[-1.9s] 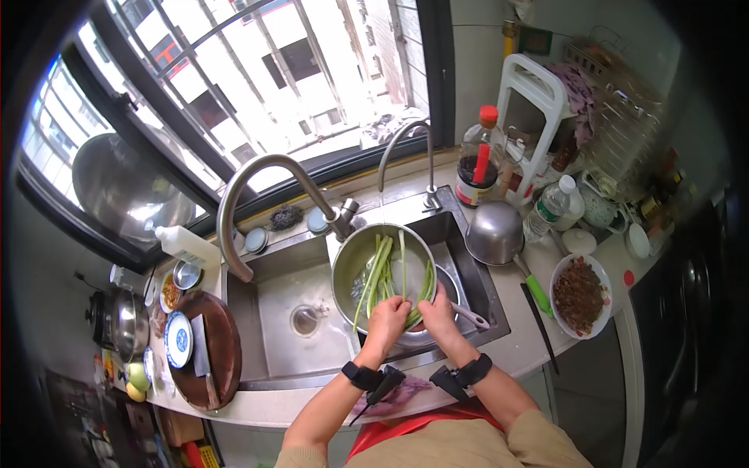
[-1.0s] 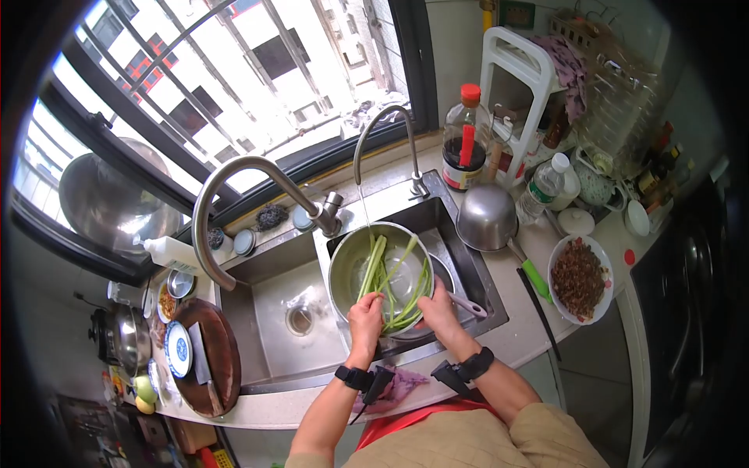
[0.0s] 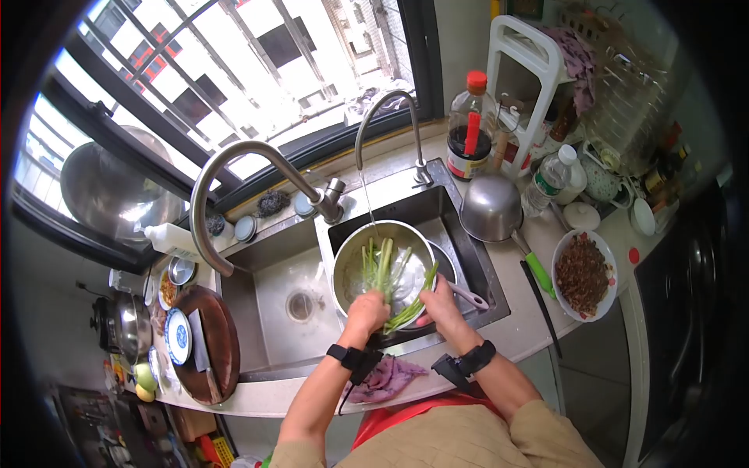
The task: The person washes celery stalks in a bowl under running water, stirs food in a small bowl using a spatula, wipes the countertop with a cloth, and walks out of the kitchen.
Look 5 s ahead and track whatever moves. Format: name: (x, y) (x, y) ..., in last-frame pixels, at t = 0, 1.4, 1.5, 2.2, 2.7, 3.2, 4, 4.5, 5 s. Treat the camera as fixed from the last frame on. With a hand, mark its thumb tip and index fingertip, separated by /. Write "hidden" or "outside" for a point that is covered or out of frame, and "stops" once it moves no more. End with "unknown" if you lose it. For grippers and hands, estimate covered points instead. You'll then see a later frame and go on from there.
bunch of celery stalks: (382, 274) (395, 295) (395, 295) (389, 274) (390, 276) (393, 281) (378, 279) (363, 294) (342, 317)
steel mixing bowl: (384, 275) (391, 284) (391, 285) (388, 259) (392, 262) (389, 265) (383, 264) (367, 280) (346, 305)
left hand: (384, 304)/(379, 298) (371, 255)/(372, 250) (370, 253)/(369, 247) (359, 237)/(362, 229) (358, 235)/(360, 231) (378, 232)/(381, 239) (357, 301)/(356, 294) (344, 325)/(346, 316) (328, 353)/(328, 342)
right hand: (424, 295)/(427, 274) (434, 300)/(442, 273) (434, 301)/(440, 273) (429, 275)/(437, 250) (432, 276)/(439, 254) (431, 278)/(435, 255) (425, 272)/(422, 261) (423, 196)/(422, 184) (418, 175)/(422, 175)

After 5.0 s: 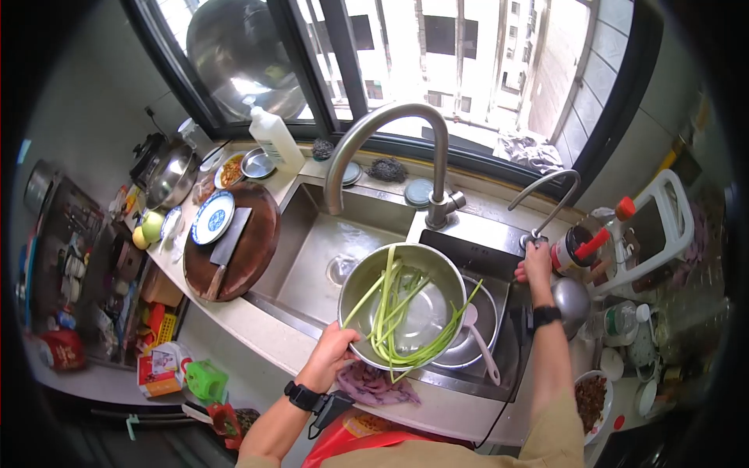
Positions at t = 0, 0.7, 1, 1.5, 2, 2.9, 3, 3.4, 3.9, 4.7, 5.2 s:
bunch of celery stalks: (391, 314) (323, 346) (299, 347) (294, 350) (323, 335) (343, 357) (344, 349) (334, 326) (329, 306) (417, 322) (417, 315)
steel mixing bowl: (403, 307) (342, 333) (323, 339) (328, 333) (326, 333) (321, 334) (325, 329) (340, 280) (351, 289) (391, 299) (434, 298)
left hand: (357, 336)/(362, 325) (294, 359)/(302, 349) (273, 361)/(281, 354) (277, 368)/(271, 355) (308, 358)/(312, 346) (345, 379)/(350, 345) (347, 370)/(355, 337) (337, 294)/(355, 276) (333, 292)/(346, 269) (429, 340)/(435, 324) (430, 332)/(434, 310)
right hand: (530, 243)/(531, 245) (390, 362)/(387, 339) (362, 366)/(359, 355) (356, 366)/(372, 343) (358, 364)/(373, 341) (351, 362)/(357, 344) (355, 357)/(359, 336) (330, 294)/(330, 254) (345, 289)/(346, 258) (437, 329)/(449, 306) (468, 335)/(478, 318)

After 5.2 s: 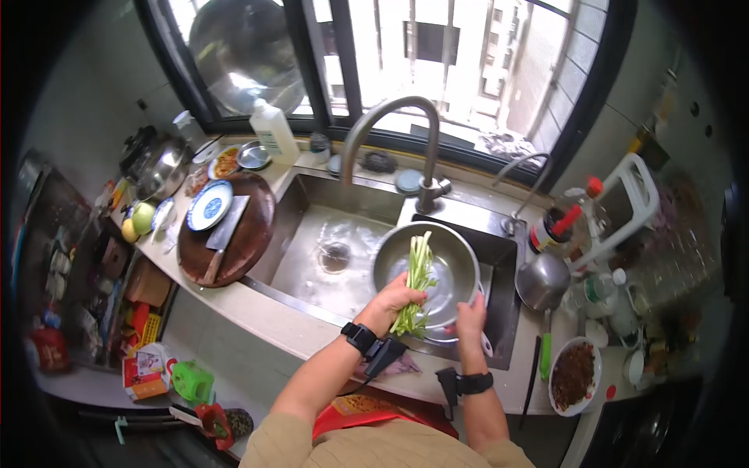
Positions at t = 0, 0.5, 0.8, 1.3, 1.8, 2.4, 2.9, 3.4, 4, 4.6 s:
bunch of celery stalks: (415, 284) (269, 244) (194, 230) (206, 212) stops
steel mixing bowl: (426, 275) (448, 296) (458, 287) (426, 285) stops
white plastic spatula: (158, 223) (158, 223) (158, 223) (158, 223) (158, 223) (172, 225) (163, 219) (157, 222) (163, 217) (166, 208)
left hand: (428, 298)/(430, 279) (279, 263)/(279, 237) (200, 235)/(199, 217) (207, 211)/(207, 196) (160, 239)/(161, 235) (160, 227)/(163, 222) (160, 238)/(164, 228) (162, 236)/(166, 228) (159, 236)/(162, 226) (163, 231)/(167, 224)
right hand: (461, 304)/(469, 289) (475, 321)/(481, 306) (470, 324)/(487, 318) (407, 341)/(422, 331) (300, 268)/(306, 260) (159, 250)/(163, 244) (160, 235)/(164, 222) (157, 235)/(157, 225) (163, 227)/(163, 216) (168, 221)/(165, 211)

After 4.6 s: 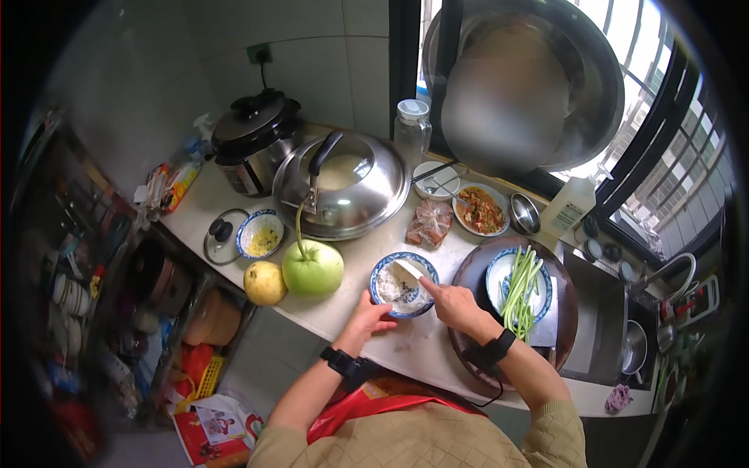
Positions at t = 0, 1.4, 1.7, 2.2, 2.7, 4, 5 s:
small blue-rimmed bowl of white food: (404, 284) (234, 265) (186, 230) (199, 210) stops
white plastic spatula: (412, 271) (248, 260) (200, 212) (199, 200) hidden hidden hidden
pink-purple cloth: (618, 399) (618, 399) (618, 399) (618, 399) (618, 399) (620, 398) (376, 287)
crumpled clear plastic wrap: (419, 333) (413, 327) (421, 326) (403, 339) hidden (614, 406) (581, 386)
left hand: (390, 307)/(377, 288) (219, 293)/(213, 268) (181, 248)/(182, 242) (198, 221)/(203, 219) unknown
right hand: (441, 303)/(423, 280) (413, 334)/(416, 316) (388, 347)/(392, 328) (386, 346)/(390, 332) unknown

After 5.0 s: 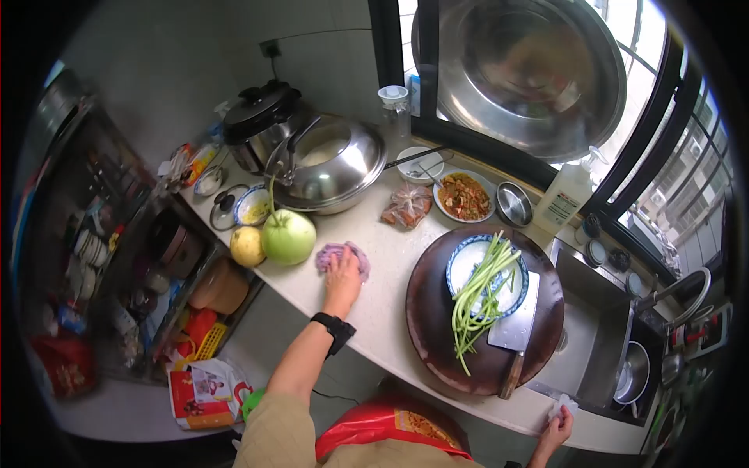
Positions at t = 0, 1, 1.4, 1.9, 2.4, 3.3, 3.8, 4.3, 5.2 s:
pink-purple cloth: (343, 260) (502, 415) (600, 415) (559, 391) (548, 398) (620, 364) (635, 348) (636, 342) (623, 361)
crumpled clear plastic wrap: (562, 407) (616, 420) (624, 423) (622, 421) (633, 426) hidden hidden (629, 429) (629, 429)
large faucet's lever handle: hidden hidden (663, 308) (663, 308) (663, 308) (663, 308) (647, 298) stops
left hand: (359, 271)/(358, 259) (487, 426)/(495, 421) (579, 431)/(587, 428) (544, 399)/(547, 393) (537, 395)/(537, 382) (610, 373)/(607, 349) (624, 352)/(621, 345) (625, 343)/(627, 333) (623, 343)/(623, 350)
right hand: (556, 420)/(561, 409) (615, 435)/(623, 424) (622, 439)/(630, 428) (615, 436)/(621, 429) (625, 438)/(634, 431) (668, 332)/(670, 327) (653, 286)/(649, 291) (635, 349)/(636, 328) (627, 349)/(621, 347)

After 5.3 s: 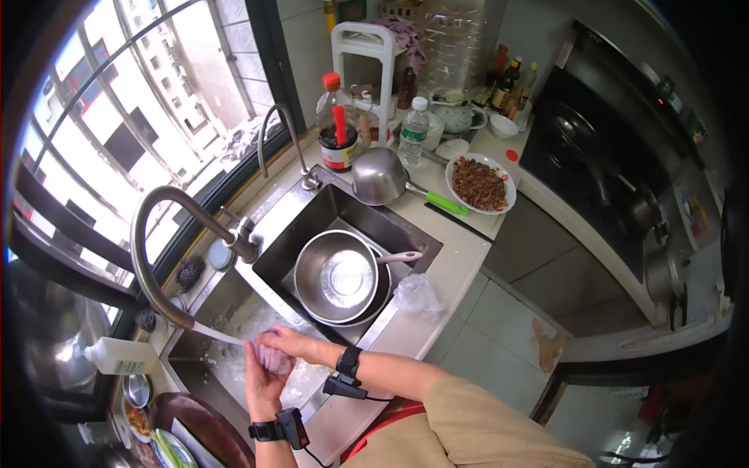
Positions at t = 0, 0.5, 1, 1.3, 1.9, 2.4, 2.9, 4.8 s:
pink-purple cloth: (274, 356) (277, 359) (292, 364) (300, 362) (290, 321) (277, 454) (354, 381) (354, 400)
crumpled clear plastic wrap: (418, 296) (418, 296) (418, 296) (418, 296) (418, 296) (418, 296) (418, 296) (603, 314)
left hand: (247, 342)/(268, 335) (303, 368)/(289, 350) (304, 367)/(297, 367) (309, 364)/(301, 366) (304, 340)/(288, 328) (303, 457)/(279, 452) (365, 400)/(350, 381) (367, 400)/(353, 403)
right hand: (257, 337)/(261, 338) (275, 363)/(257, 346) (271, 349)/(282, 353) (279, 341)/(289, 350) (241, 234)/(245, 223) (226, 216)/(232, 225) (356, 321)/(350, 304) (619, 312)/(621, 295)

